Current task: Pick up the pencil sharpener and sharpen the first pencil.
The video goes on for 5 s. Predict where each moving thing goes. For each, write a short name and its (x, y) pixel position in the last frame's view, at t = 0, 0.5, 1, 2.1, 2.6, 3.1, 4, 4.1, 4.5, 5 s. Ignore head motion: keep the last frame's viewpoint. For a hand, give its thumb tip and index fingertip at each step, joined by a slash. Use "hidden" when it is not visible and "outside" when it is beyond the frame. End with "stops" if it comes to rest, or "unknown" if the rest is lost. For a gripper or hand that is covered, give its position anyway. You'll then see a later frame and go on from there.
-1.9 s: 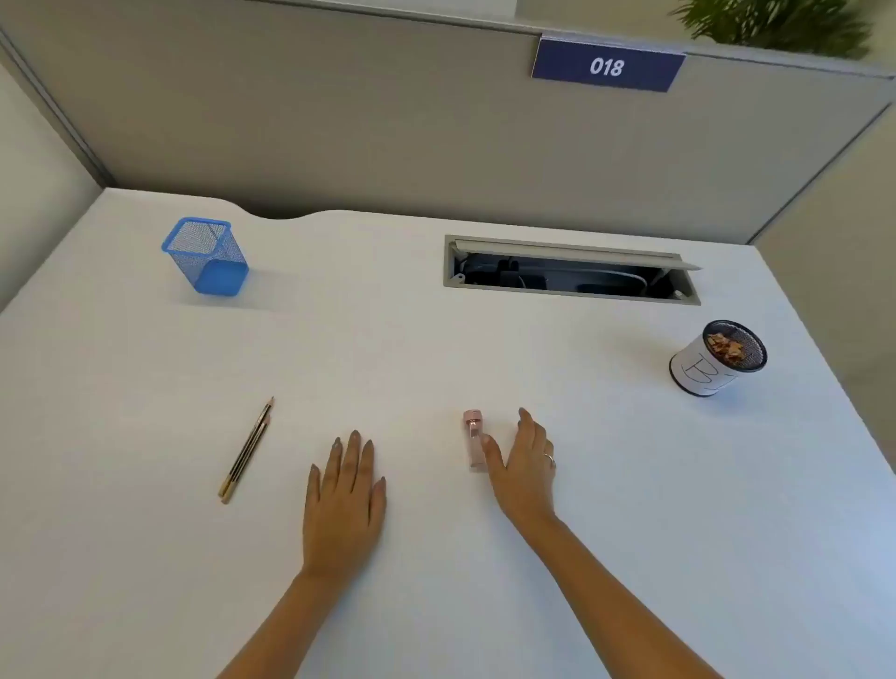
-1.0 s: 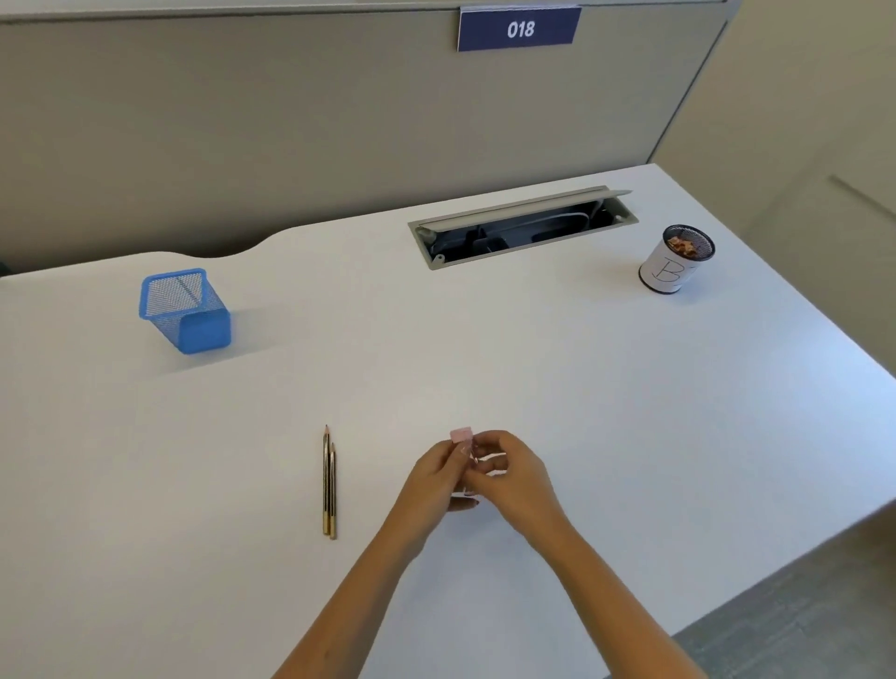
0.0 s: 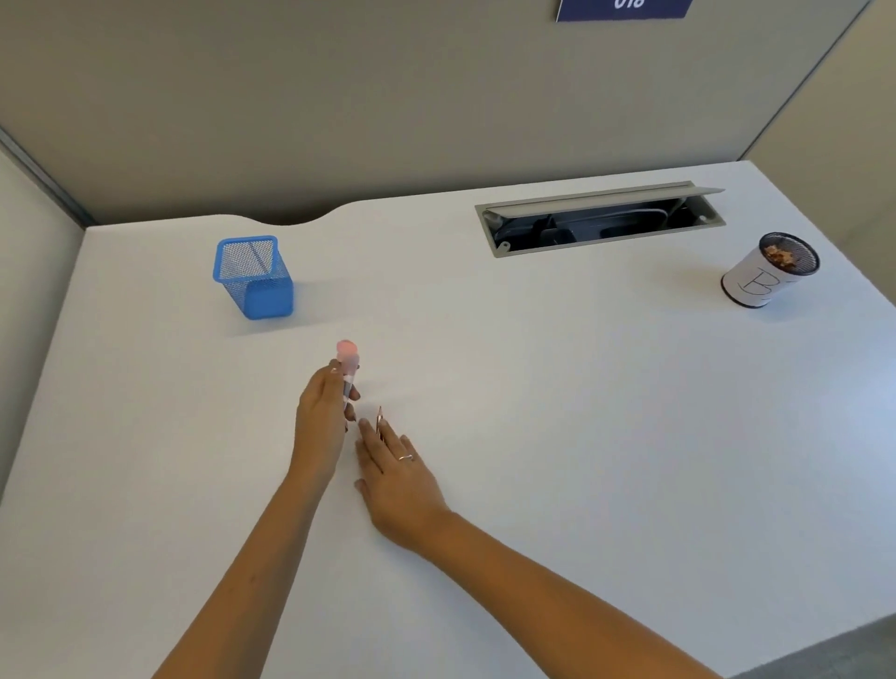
pink pencil sharpener top: (347, 361) (483, 390) (607, 390) (692, 381) (730, 381) (721, 402) (735, 385) (729, 391) (701, 376) (721, 379)
clear sharpener shavings tube: (346, 392) (477, 418) (603, 414) (666, 397) (694, 388) (690, 409) (704, 389) (701, 391) (669, 381) (684, 384)
shorter black and gold pencil: (479, 448) (568, 423) (653, 400) (767, 372) (776, 382) (755, 390) (784, 388) (792, 395) (844, 387) (840, 379)
longer black and gold pencil: (379, 420) (594, 382) (642, 390) (676, 394) stops
left hand: (334, 364)/(356, 378) (470, 395)/(488, 410) (602, 389)/(611, 406) (682, 367)/(684, 397) (742, 376)/(719, 401) (718, 377)/(717, 423) (750, 398)/(723, 393) (740, 406)/(720, 390) (713, 384)/(695, 380) (728, 380)/(714, 396)
right hand: (362, 474)/(364, 436) (581, 427)/(583, 406) (638, 403)/(656, 380) (742, 370)/(726, 370) (751, 380)/(740, 382) (744, 386)/(733, 387) (744, 386)/(750, 409) (745, 389)/(766, 423) (782, 381)/(800, 419) (778, 387)/(760, 387)

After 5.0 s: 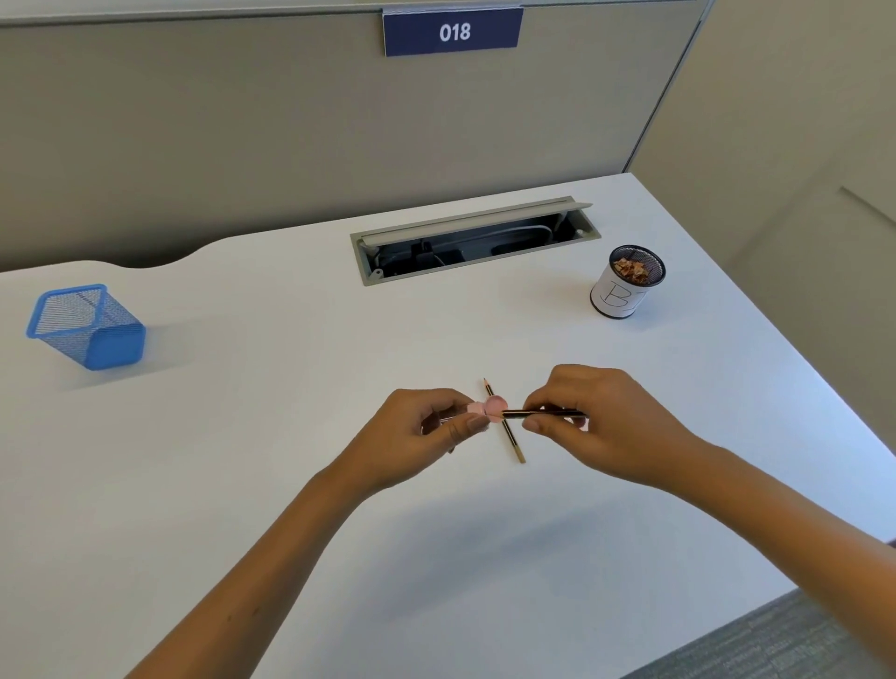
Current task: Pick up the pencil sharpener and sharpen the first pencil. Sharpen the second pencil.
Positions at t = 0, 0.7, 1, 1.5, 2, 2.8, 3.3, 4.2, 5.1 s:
pink pencil sharpener top: (480, 412) (489, 427) (441, 414) (395, 415) (388, 422) (393, 421) (439, 406) (483, 413) (483, 396)
shorter black and gold pencil: (540, 413) (506, 424) (515, 419) (461, 407) (430, 417) (443, 436) stops
longer black and gold pencil: (505, 424) (505, 424) (505, 424) (505, 424) (505, 424) (503, 410) (488, 397) (519, 414) (518, 396)
left hand: (485, 412)/(485, 428) (493, 437)/(486, 425) (449, 420)/(441, 416) (395, 418)/(403, 440) (384, 420)/(395, 444) (393, 421)/(402, 440) (439, 405)/(441, 422) (490, 418)/(485, 417) (488, 397)/(484, 411)
right hand: (527, 417)/(522, 416) (505, 423)/(516, 453) (518, 415)/(534, 455) (472, 419)/(466, 426) (441, 422)/(446, 418) (512, 411)/(510, 416) (506, 398)/(490, 389) (503, 424)/(492, 415) (510, 410)/(505, 399)

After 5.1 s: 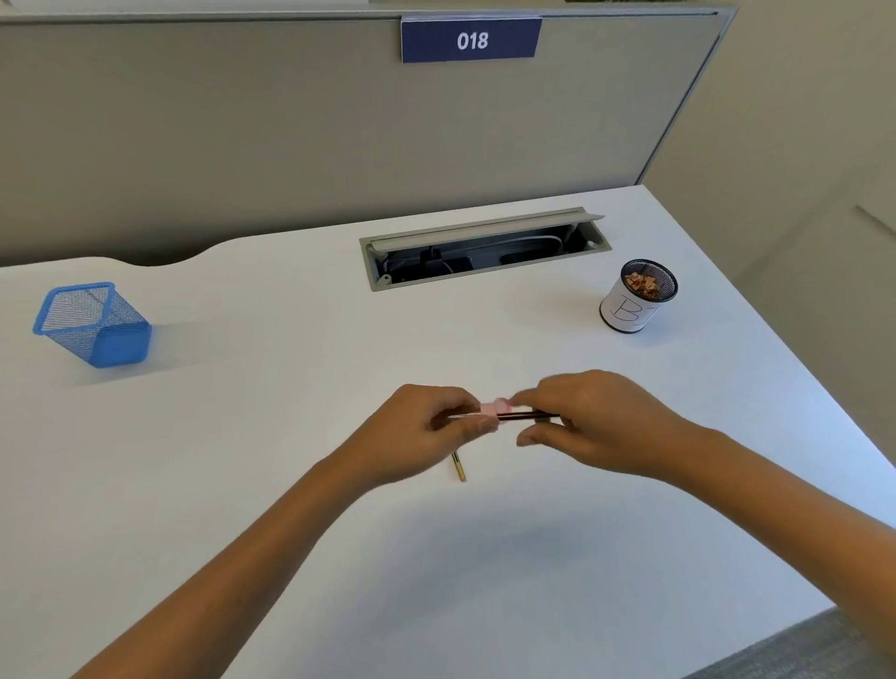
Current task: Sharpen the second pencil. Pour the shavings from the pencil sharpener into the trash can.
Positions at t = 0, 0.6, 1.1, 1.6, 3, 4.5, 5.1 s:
pink pencil sharpener top: (491, 412) (476, 420) (471, 411) (498, 430) (406, 415) (676, 305) (686, 258)
clear sharpener shavings tube: hidden hidden hidden hidden hidden (670, 337) (686, 278)
longer black and gold pencil: (529, 416) (530, 428) (542, 415) (527, 417) (458, 422) (458, 409) (458, 409)
left hand: (497, 414)/(492, 427) (480, 430)/(478, 416) (476, 416)/(474, 426) (496, 411)/(509, 441) (408, 419)/(412, 440) (675, 304)/(683, 296) (692, 253)/(689, 258)
right hand: (519, 428)/(514, 416) (527, 416)/(544, 452) (542, 421)/(546, 423) (545, 404)/(543, 407) (456, 412)/(456, 419) (683, 315)/(666, 307) (695, 250)/(682, 264)

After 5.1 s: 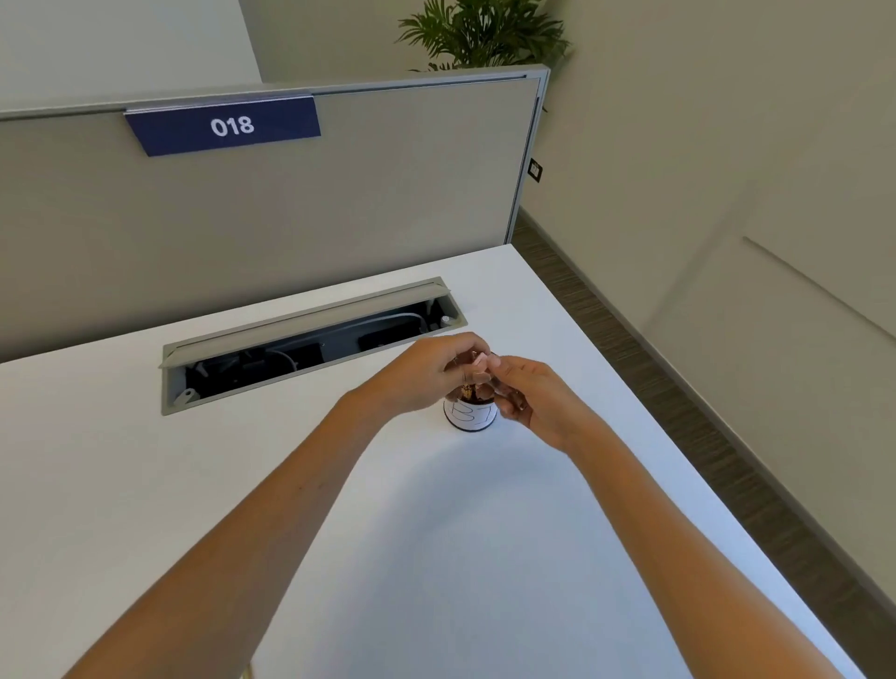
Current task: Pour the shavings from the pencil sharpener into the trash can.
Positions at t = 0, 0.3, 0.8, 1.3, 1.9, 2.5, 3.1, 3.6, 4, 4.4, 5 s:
pink pencil sharpener top: (482, 364) (473, 347) (438, 352) (445, 371) (446, 373) (457, 359) (465, 343) (471, 342) (472, 340) (467, 348) (457, 355)
clear sharpener shavings tube: (484, 389) (496, 370) (500, 364) (489, 348) (487, 347) (494, 355) (488, 353) (488, 354) (490, 354) stops
left hand: (488, 358)/(492, 360) (480, 343)/(484, 343) (446, 348)/(446, 348) (450, 364)/(456, 370) (445, 369)/(456, 367) (457, 346)/(471, 357) (474, 347)/(473, 329) (477, 351)/(482, 328) (471, 351)/(481, 327) (467, 356)/(474, 332) (458, 360)/(462, 339)
right hand: (488, 355)/(475, 374) (489, 344)/(472, 361) (497, 368)/(494, 349) (485, 358)/(496, 327) (482, 354)/(498, 317) (492, 361)/(511, 313) (488, 357)/(480, 318) (501, 356)/(481, 328) (503, 362)/(481, 329) (500, 360)/(486, 318) (488, 359)/(500, 327)

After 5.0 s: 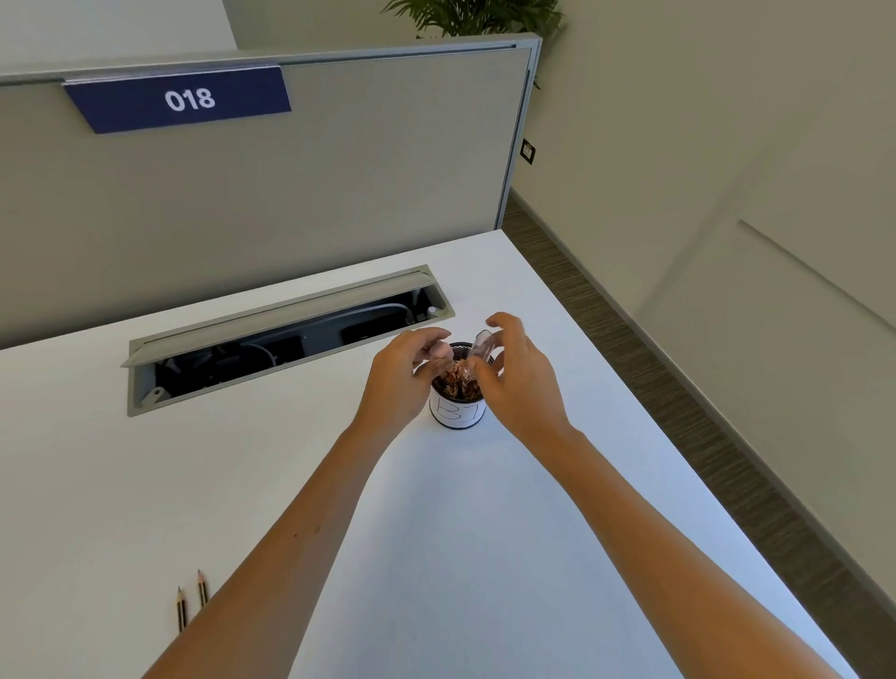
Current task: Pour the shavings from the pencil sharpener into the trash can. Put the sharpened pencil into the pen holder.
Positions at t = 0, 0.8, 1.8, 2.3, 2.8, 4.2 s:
pink pencil sharpener top: (441, 351) (427, 432) outside (277, 577) stops
clear sharpener shavings tube: (482, 347) (468, 439) outside (264, 629) (264, 614) (264, 614)
shorter black and gold pencil: (182, 612) (182, 612) (182, 612) (182, 612) (182, 612) outside
longer black and gold pencil: (203, 591) (203, 591) (203, 591) (203, 591) (203, 591) outside
left hand: (443, 356)/(447, 334) (435, 448)/(437, 425) outside outside/(93, 657) outside/(94, 635) outside
right hand: (474, 356)/(487, 322) (467, 451)/(475, 425) outside outside/(255, 588) (214, 664)/(270, 549) outside

